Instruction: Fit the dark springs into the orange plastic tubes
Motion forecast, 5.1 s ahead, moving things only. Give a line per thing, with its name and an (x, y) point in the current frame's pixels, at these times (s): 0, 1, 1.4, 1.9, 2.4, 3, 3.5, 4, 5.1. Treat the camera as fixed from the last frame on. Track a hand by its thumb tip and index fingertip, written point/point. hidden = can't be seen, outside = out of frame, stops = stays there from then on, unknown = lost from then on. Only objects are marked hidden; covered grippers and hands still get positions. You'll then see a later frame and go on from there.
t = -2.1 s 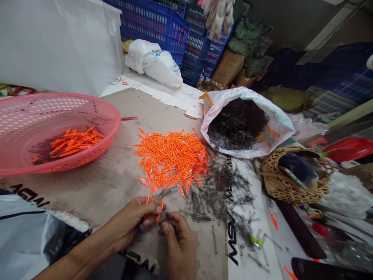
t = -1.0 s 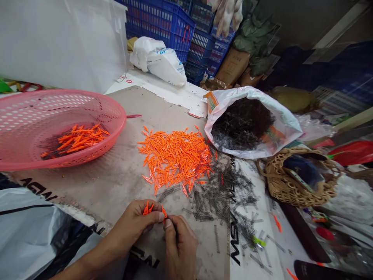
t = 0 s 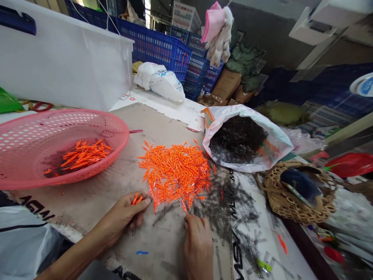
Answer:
bunch of orange plastic tubes: (138, 200) (144, 211) (147, 225) (139, 218) (147, 229) (154, 234) (150, 236) (150, 238) (132, 210)
dark coil spring: hidden hidden hidden (166, 244) (166, 244) (177, 249) (166, 252) (166, 251) hidden
left hand: (154, 199)/(150, 208) (155, 216)/(149, 225) (157, 225)/(152, 232) (151, 217)/(147, 226) (158, 237)/(153, 244) (168, 237)/(163, 246) (166, 241)/(162, 253) (166, 243)/(165, 251) (150, 208)/(140, 219)
right hand: (190, 225)/(181, 224) (172, 222)/(164, 223) (176, 228)/(170, 220) (154, 271)/outside (168, 277)/(163, 270) (182, 256)/(177, 258) (169, 255)/(164, 259) (168, 254)/(165, 260) (170, 234)/(160, 234)

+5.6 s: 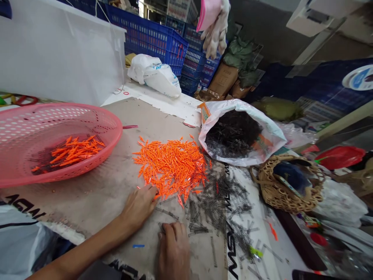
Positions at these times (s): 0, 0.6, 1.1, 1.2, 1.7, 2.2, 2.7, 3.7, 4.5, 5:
bunch of orange plastic tubes: (134, 212) (142, 220) (139, 224) (138, 220) (141, 223) (142, 224) (142, 220) (143, 206) (147, 231) (149, 232)
dark coil spring: hidden (165, 227) (163, 230) (165, 230) (162, 233) (163, 233) (162, 233) hidden hidden hidden
left hand: (159, 199)/(159, 201) (154, 231)/(156, 233) (159, 224)/(156, 236) (158, 220)/(156, 231) (158, 225)/(156, 235) (161, 225)/(159, 235) (159, 225)/(157, 235) (159, 198)/(156, 199) (159, 237)/(159, 239) (157, 228)/(150, 239)
right hand: (167, 235)/(160, 228) (164, 232)/(161, 229) (163, 234)/(160, 231) (164, 236)/(159, 234) (166, 238)/(157, 237) (167, 240)/(158, 235) (166, 239)/(159, 234) (178, 215)/(170, 214) (174, 221)/(168, 223) (163, 243)/(156, 242)

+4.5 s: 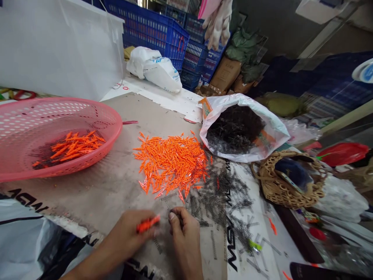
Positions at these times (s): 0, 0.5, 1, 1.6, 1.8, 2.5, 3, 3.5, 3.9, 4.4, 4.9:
bunch of orange plastic tubes: (147, 225) (150, 225) (146, 219) (141, 210) (140, 215) (142, 215) (143, 218) (144, 217) (139, 216) (59, 140) hidden
dark coil spring: (173, 214) hidden hidden (159, 230) (161, 227) (160, 227) (161, 227) (161, 229) (154, 229) hidden hidden
left hand: (159, 230)/(160, 232) (158, 222)/(150, 232) (156, 195)/(156, 200) (156, 215)/(147, 231) (158, 222)/(157, 227) (158, 220)/(153, 231) (159, 223)/(155, 231) (157, 222)/(156, 231) (152, 218)/(147, 234) (78, 140)/(65, 125) (156, 201)/(169, 193)
right hand: (174, 214)/(169, 217) (164, 236)/(157, 235) (163, 234)/(157, 236) (161, 231)/(153, 229) (161, 228)/(155, 230) (165, 233)/(154, 228) (166, 233)/(156, 228) (163, 233)/(157, 231) (160, 229)/(152, 238) (162, 232)/(157, 233) (180, 213)/(174, 210)

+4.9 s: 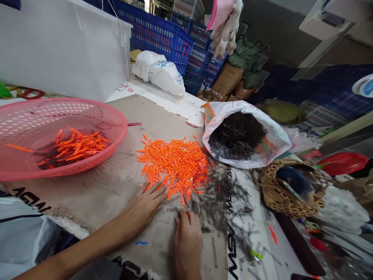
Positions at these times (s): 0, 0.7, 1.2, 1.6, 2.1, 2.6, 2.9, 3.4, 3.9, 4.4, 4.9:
bunch of orange plastic tubes: hidden hidden (151, 219) (152, 217) (155, 227) (157, 229) (157, 229) (157, 229) (158, 228) (158, 229) (140, 197)
dark coil spring: (173, 209) (178, 225) (169, 225) (168, 230) (161, 234) (162, 235) (162, 235) (162, 234) (162, 235) (160, 237) hidden
left hand: (159, 204)/(171, 197) (161, 225)/(168, 214) (147, 219)/(152, 220) (152, 218)/(151, 226) (160, 226)/(157, 233) (160, 229)/(157, 236) (160, 229)/(157, 236) (160, 227)/(156, 234) (160, 228)/(157, 236) (160, 229)/(157, 239) (154, 202)/(151, 208)
right hand: (182, 217)/(176, 215) (182, 229)/(177, 225) (175, 231)/(167, 225) (169, 235)/(162, 231) (165, 239)/(155, 239) (166, 241)/(157, 237) (166, 240)/(158, 236) (165, 239)/(156, 239) (166, 239)/(156, 238) (162, 235)/(153, 247) (169, 217)/(161, 216)

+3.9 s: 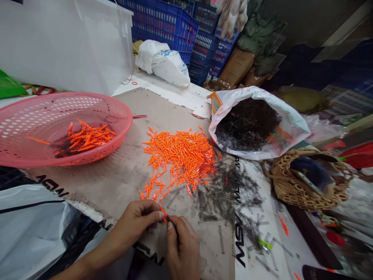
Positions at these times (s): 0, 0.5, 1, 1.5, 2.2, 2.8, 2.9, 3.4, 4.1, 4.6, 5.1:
bunch of orange plastic tubes: (164, 214) (164, 215) (146, 185) (156, 202) (156, 212) (155, 210) (156, 210) (156, 210) (130, 199) (140, 200) (149, 202)
dark coil spring: (173, 199) (173, 199) (176, 202) (178, 205) (171, 219) (170, 221) (171, 221) (170, 220) hidden hidden hidden
left hand: (166, 214)/(163, 221) (166, 215)/(163, 224) (159, 189)/(156, 195) (166, 208)/(162, 213) (166, 216)/(163, 219) (168, 213)/(163, 223) (169, 214)/(163, 223) (168, 214)/(164, 225) (140, 189)/(138, 197) (154, 199)/(158, 201) (158, 198)/(163, 197)
right hand: (172, 225)/(163, 223) (168, 221)/(160, 231) (175, 205)/(167, 203) (180, 210)/(173, 205) (174, 223)/(169, 220) (172, 224)/(165, 223) (173, 225)/(166, 223) (172, 226)/(166, 223) (179, 204)/(173, 198) (176, 200)/(168, 198) (181, 210)/(172, 206)

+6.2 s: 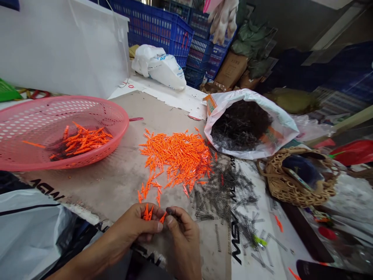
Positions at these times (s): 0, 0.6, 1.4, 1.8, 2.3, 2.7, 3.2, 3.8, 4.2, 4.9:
dark coil spring: (168, 214) (163, 220) (164, 219) (164, 218) (160, 220) (161, 222) hidden hidden hidden hidden
dark coil spring: hidden hidden hidden hidden hidden hidden hidden (196, 229) (174, 219) (166, 220)
left hand: (166, 225)/(164, 218) (162, 211)/(161, 216) (164, 215)/(164, 216) (164, 215)/(162, 219) (159, 216)/(158, 220) (160, 218)/(158, 224) (150, 210)/(149, 215) (162, 198)/(157, 204) (168, 215)/(158, 228) (164, 221)/(164, 223)
right hand: (169, 217)/(166, 213) (165, 224)/(160, 225) (167, 223)/(163, 228) (164, 221)/(159, 226) (161, 223)/(157, 227) (162, 224)/(158, 231) (169, 225)/(168, 222) (197, 233)/(195, 228) (177, 224)/(170, 220) (168, 219)/(165, 222)

